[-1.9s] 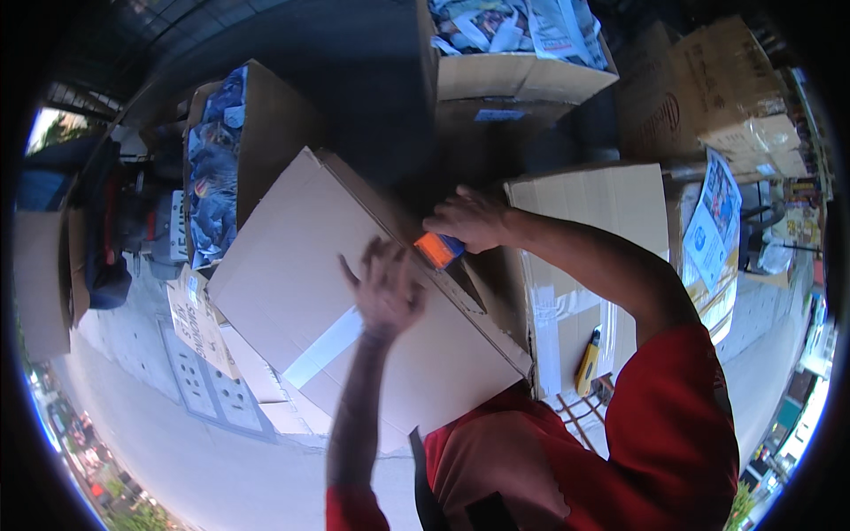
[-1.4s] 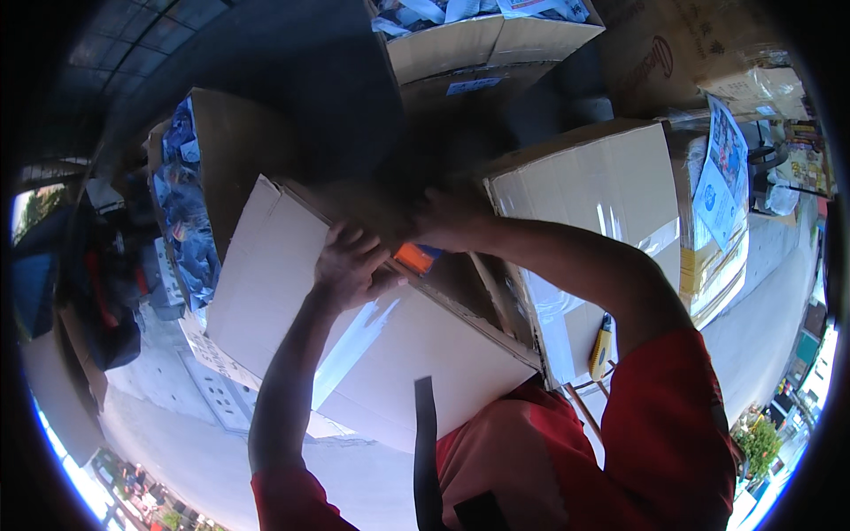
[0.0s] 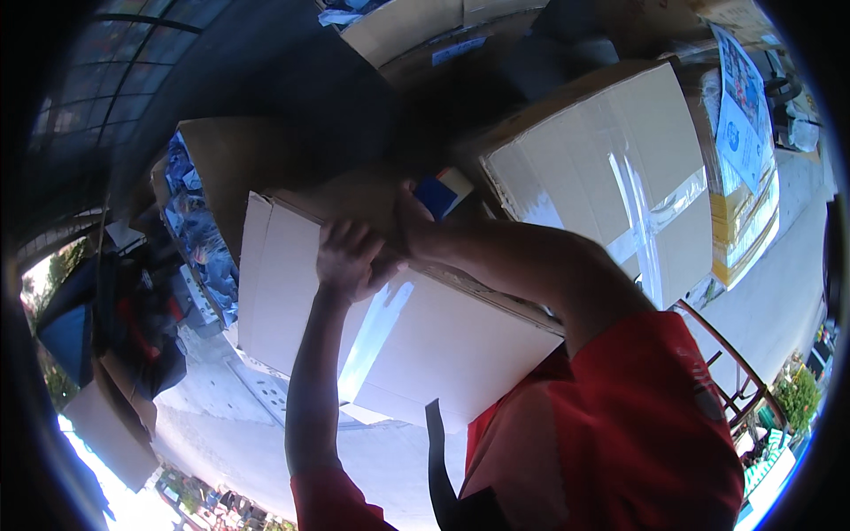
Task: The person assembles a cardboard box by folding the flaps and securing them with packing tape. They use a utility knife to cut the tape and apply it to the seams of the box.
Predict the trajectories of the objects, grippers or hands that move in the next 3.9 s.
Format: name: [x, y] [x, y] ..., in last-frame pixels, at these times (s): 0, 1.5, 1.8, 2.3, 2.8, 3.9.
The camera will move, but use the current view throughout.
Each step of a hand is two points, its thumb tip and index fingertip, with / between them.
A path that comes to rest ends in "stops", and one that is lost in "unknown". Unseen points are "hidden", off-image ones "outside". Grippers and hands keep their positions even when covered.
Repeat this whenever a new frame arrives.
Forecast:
blue and orange tape dispenser: [441, 194] [357, 332] [312, 350] [298, 319] [308, 326] [505, 399]
left hand: [404, 264]/[377, 244] [306, 300]/[305, 280] [283, 316]/[301, 310] [293, 235]/[291, 233] [328, 251]/[323, 242] [417, 375]/[396, 340]
right hand: [405, 220]/[395, 203] [366, 344]/[355, 300] [333, 364]/[295, 337] [315, 344]/[294, 306] [322, 352]/[302, 313] [508, 413]/[500, 397]

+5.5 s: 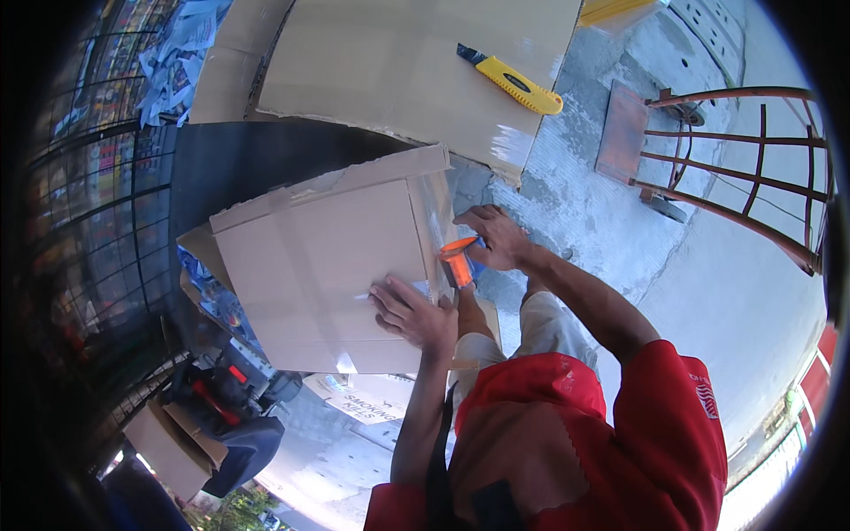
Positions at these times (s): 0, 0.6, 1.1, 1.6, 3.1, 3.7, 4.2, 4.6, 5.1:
blue and orange tape dispenser: [461, 262] [480, 269] [452, 241] [457, 232] [510, 326] [418, 360] [329, 389] [334, 390] [400, 382]
left hand: [438, 297]/[386, 279] [436, 292]/[388, 273] [444, 293]/[436, 261] [440, 281]/[433, 250] [459, 330]/[480, 326] [397, 351]/[406, 342] [375, 391]/[382, 388] [472, 374]/[477, 369] [503, 287]/[507, 281]
right hand: [465, 250]/[454, 222] [486, 286]/[472, 252] [457, 241]/[451, 227] [462, 243]/[455, 225] [527, 341]/[497, 305] [454, 365]/[384, 353] [324, 391]/[321, 385] [334, 398]/[352, 384] [410, 391]/[421, 368]

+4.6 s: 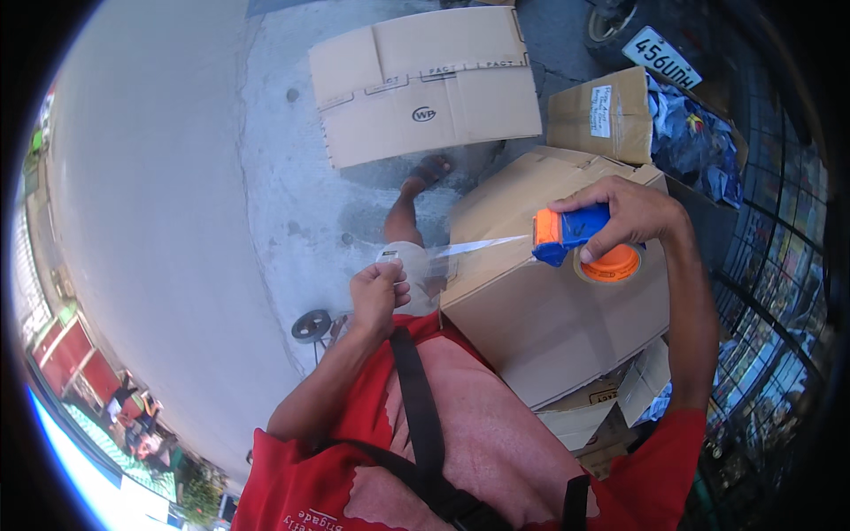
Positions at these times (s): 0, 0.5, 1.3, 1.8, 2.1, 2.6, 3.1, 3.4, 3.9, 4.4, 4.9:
blue and orange tape dispenser: [584, 239] [482, 220] [525, 241] [569, 180] [667, 124] [672, 187] [659, 176] [696, 276] [684, 281] [693, 288] [705, 287]
left hand: [398, 259]/[398, 270] [424, 319]/[425, 327] [496, 315]/[459, 288] [483, 318]/[447, 284] [476, 323]/[450, 289] [546, 286]/[531, 243] [636, 158]/[624, 139] [635, 143]/[621, 121] [659, 292]/[672, 277] [663, 311]/[674, 300] [659, 296]/[654, 281]
right hand: [586, 265]/[555, 211] [468, 236]/[457, 221] [519, 253]/[494, 238] [582, 159]/[561, 155] [681, 112]/[663, 99] [689, 185]/[677, 162] [676, 177]/[657, 154] [706, 277]/[697, 253] [697, 280]/[692, 262] [707, 287]/[701, 271] [720, 285]/[713, 273]

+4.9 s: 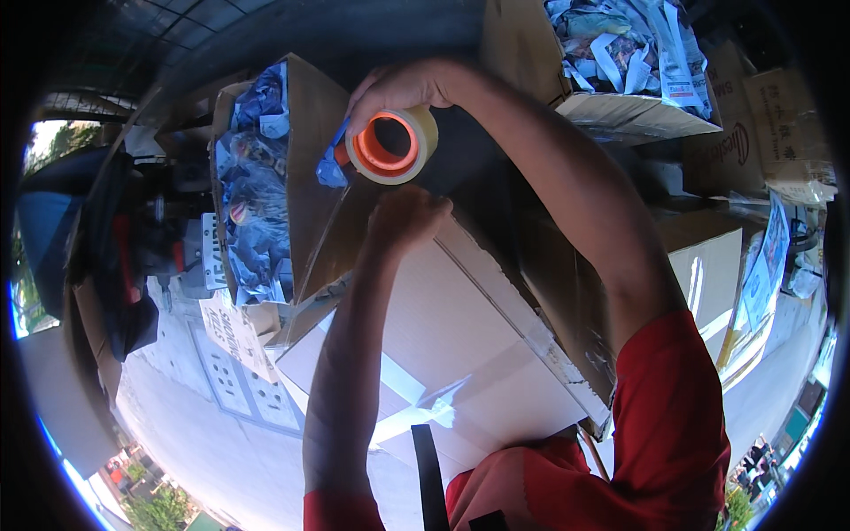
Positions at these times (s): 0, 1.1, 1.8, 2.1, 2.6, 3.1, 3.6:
blue and orange tape dispenser: [380, 143] [410, 164] [402, 181] [430, 204] [439, 195] [466, 237] [487, 263]
left hand: [447, 204]/[428, 218] [431, 200]/[399, 182] [424, 241]/[410, 230] [416, 238]/[394, 237] [417, 225]/[387, 223] [423, 232]/[397, 222] [395, 239]/[396, 227]
right hand: [348, 133]/[354, 132] [383, 143]/[383, 142] [381, 161]/[377, 160] [411, 180]/[407, 181] [428, 170]/[418, 168] [470, 212]/[462, 208] [488, 245]/[467, 235]

